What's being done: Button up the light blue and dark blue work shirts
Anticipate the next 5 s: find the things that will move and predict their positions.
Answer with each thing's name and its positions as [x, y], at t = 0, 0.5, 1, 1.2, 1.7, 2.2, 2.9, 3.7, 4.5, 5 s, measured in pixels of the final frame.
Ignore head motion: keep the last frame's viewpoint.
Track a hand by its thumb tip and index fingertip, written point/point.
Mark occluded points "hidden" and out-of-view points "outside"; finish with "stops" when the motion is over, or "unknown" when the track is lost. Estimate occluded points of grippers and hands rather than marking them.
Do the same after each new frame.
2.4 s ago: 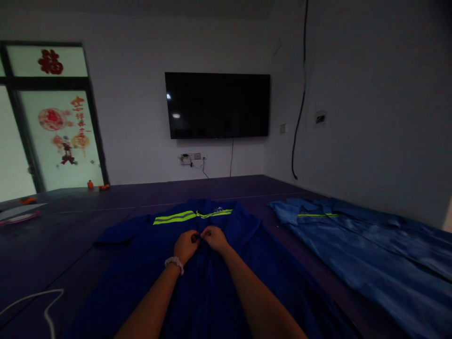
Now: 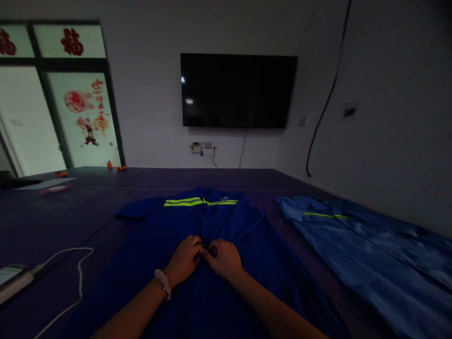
left hand: [200, 255]/[205, 257] [198, 260]/[205, 261] [203, 254]/[205, 255] [204, 253]/[204, 255] [204, 248]/[203, 252] [203, 245]/[204, 250] [201, 249]/[205, 249] [202, 248]/[205, 250] [199, 254]/[205, 252] [201, 253]/[206, 251]
right hand: [201, 250]/[208, 254] [203, 256]/[209, 255] [213, 254]/[207, 250] [213, 252]/[207, 249] [210, 249]/[206, 249] [209, 247]/[206, 250] [205, 251]/[207, 252] stops

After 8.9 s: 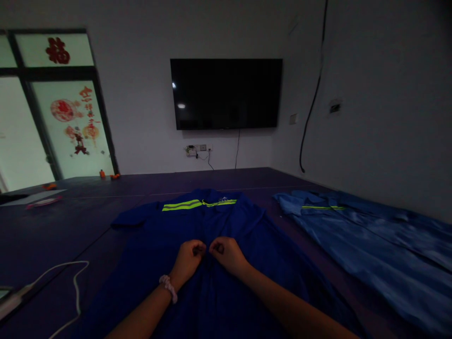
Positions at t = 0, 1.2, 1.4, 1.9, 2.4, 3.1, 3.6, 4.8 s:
left hand: [203, 253]/[209, 254] [207, 250]/[208, 249] [206, 251]/[207, 246] stops

